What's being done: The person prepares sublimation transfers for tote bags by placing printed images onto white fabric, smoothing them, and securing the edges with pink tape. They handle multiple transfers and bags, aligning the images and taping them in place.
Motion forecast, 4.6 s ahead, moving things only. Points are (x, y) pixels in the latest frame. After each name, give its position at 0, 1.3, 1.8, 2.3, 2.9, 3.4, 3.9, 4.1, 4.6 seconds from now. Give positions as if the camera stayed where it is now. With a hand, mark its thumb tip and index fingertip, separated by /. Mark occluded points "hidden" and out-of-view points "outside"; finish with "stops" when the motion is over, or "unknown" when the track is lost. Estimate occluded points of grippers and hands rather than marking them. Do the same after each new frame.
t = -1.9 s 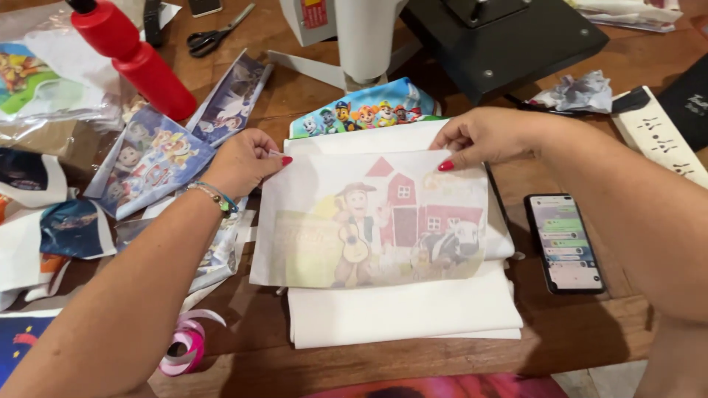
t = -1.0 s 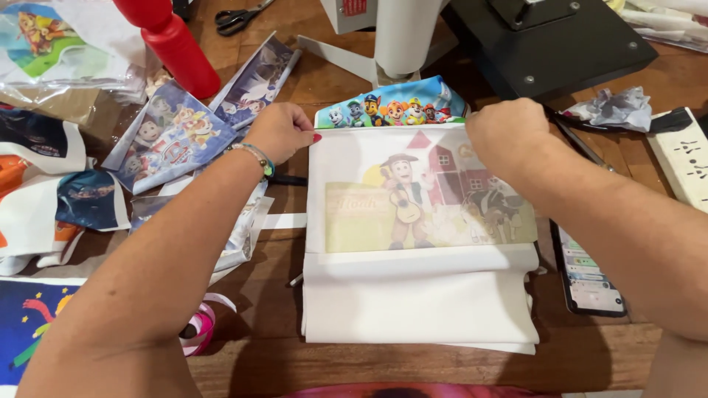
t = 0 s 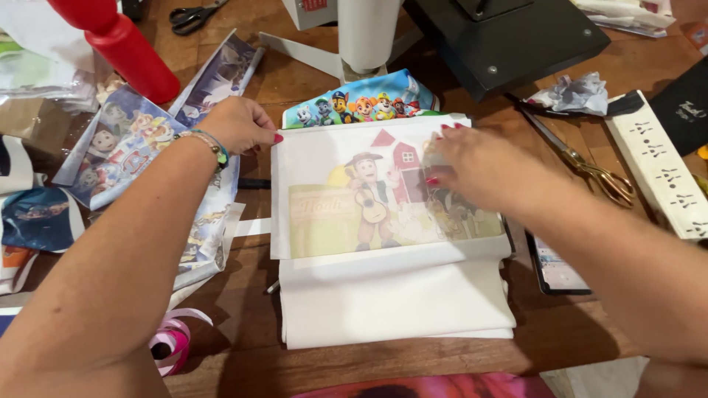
left hand: (277, 141)/(273, 138) (279, 147)/(272, 145) (325, 384)/(305, 372) outside outside outside outside outside outside
right hand: (439, 173)/(447, 148) (426, 181)/(441, 134) (568, 372)/(554, 347) outside outside outside outside outside (539, 340)/(530, 340)

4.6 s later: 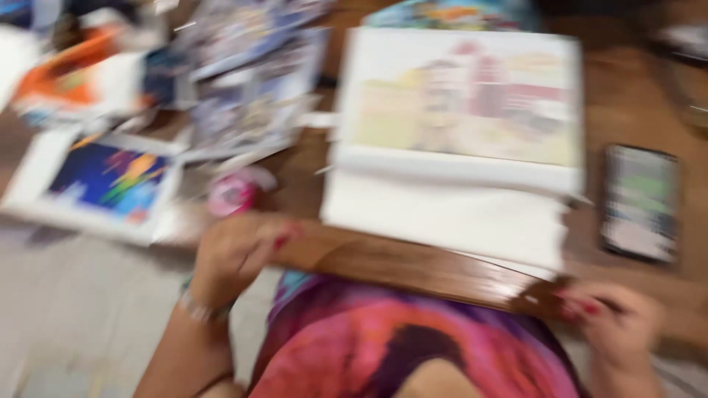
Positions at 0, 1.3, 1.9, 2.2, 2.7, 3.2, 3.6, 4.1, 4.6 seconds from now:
left hand: (271, 234)/(288, 232) (248, 221)/(246, 217) (264, 227)/(251, 190) (281, 231)/(273, 185) (277, 216)/(269, 187) (276, 216)/(272, 194) (275, 219)/(271, 199) (275, 214)/(268, 198) (258, 190)/(247, 152)
right hand: (584, 298)/(574, 297) (262, 209)/(271, 193) (285, 213)/(283, 192) (285, 211)/(282, 201) (282, 213)/(281, 177) (281, 213)/(274, 176) (276, 212)/(268, 181) (285, 208)/(271, 183) (326, 223)/(328, 190)

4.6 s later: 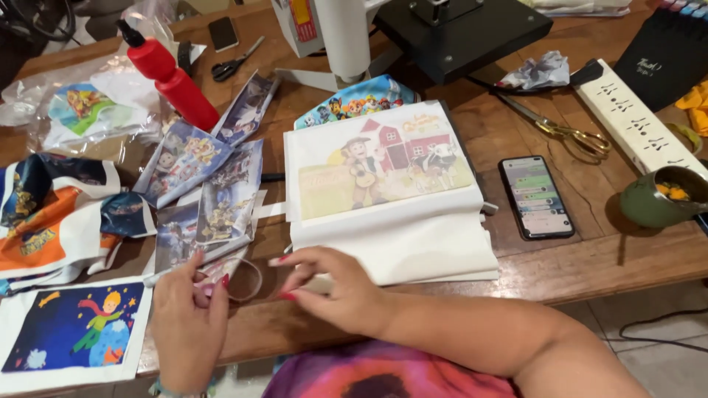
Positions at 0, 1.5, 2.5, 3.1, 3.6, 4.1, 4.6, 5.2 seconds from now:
pink tape roll: (207, 292) hidden hidden (220, 303) stops
white tape backing strip: (319, 284) (431, 179) (431, 183) (430, 188) hidden hidden hidden hidden
left hand: (227, 287)/(210, 258) (422, 100)/(422, 107) (425, 108)/(408, 98) (391, 166)/(397, 139) (352, 153)/(356, 133) (375, 153)/(371, 132) (313, 165)/(302, 139) (316, 166)/(306, 139)
right hand: (290, 291)/(284, 263) (428, 236)/(437, 179) (435, 234)/(438, 182) (436, 237)/(433, 184) (434, 234)/(434, 183) (434, 234)/(433, 183) (430, 227)/(431, 182) (317, 127)/(315, 124)

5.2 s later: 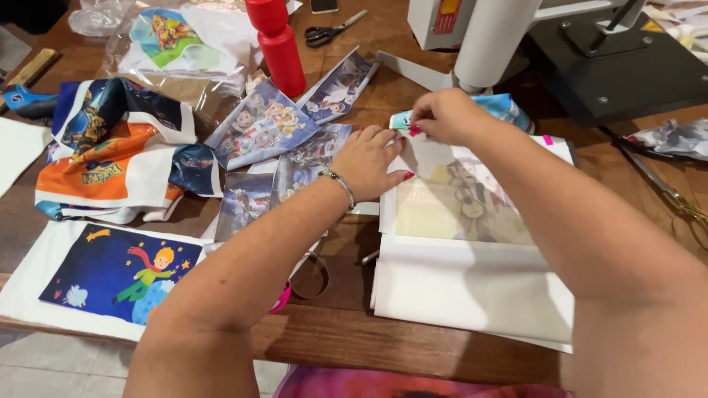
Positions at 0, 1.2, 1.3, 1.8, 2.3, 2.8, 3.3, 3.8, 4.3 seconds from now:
white tape backing strip: hidden hidden hidden (541, 348) (619, 349) (674, 354) hidden hidden hidden
left hand: (408, 174)/(402, 141) (406, 174)/(402, 142) (406, 175)/(402, 141) (415, 158)/(403, 132) (444, 176)/(443, 132) (537, 244)/(545, 234) (561, 253)/(562, 235) (564, 242)/(563, 231) (564, 244)/(561, 239)
right hand: (418, 132)/(417, 127) (413, 123)/(413, 113) (425, 116)/(421, 105) (569, 372)/(556, 348) (633, 357)/(627, 343) (614, 263)/(597, 247) (597, 255)/(591, 235) (588, 243)/(590, 228) (599, 245)/(597, 238)

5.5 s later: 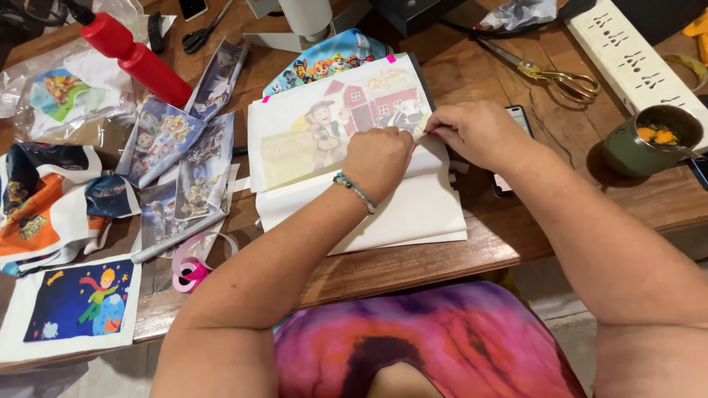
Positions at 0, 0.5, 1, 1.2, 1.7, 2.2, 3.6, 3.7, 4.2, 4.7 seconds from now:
left hand: (405, 144)/(399, 148) (364, 157)/(366, 162) (370, 153)/(371, 154) (364, 156)/(367, 151) (345, 157)/(344, 152) (337, 158)/(337, 157) (396, 159)/(409, 147) (396, 160)/(408, 147) (373, 173)/(385, 149) (128, 302)/(112, 281)
right hand: (434, 132)/(432, 126) (434, 133)/(431, 128) (435, 133)/(431, 127) (434, 133)/(431, 127) (435, 132)/(432, 126) (436, 133)/(432, 127) (442, 143)/(434, 145) (444, 143)/(435, 145) (453, 146)/(437, 144) (308, 248)/(291, 242)

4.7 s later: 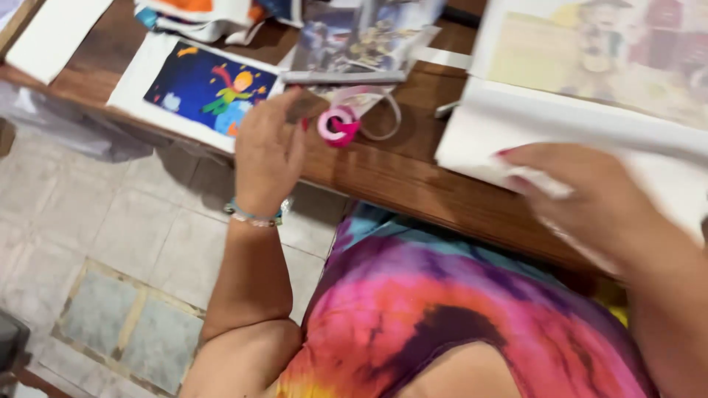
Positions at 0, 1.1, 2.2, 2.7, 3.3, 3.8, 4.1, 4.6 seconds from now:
small pink tape piece: hidden hidden (701, 178) (663, 276) outside outside outside (702, 144)
white tape backing strip: (544, 186) hidden outside hidden hidden hidden hidden hidden
left hand: (302, 123)/(303, 90) (338, 120)/(342, 105) (511, 148)/(544, 112) (703, 187)/outside (693, 191)/outside (694, 185)/outside (692, 185)/outside (677, 185)/(701, 139)
right hand: (520, 175)/(506, 157) (348, 124)/(335, 113) (699, 182)/(706, 169) (672, 286)/(660, 278) outside outside outside outside

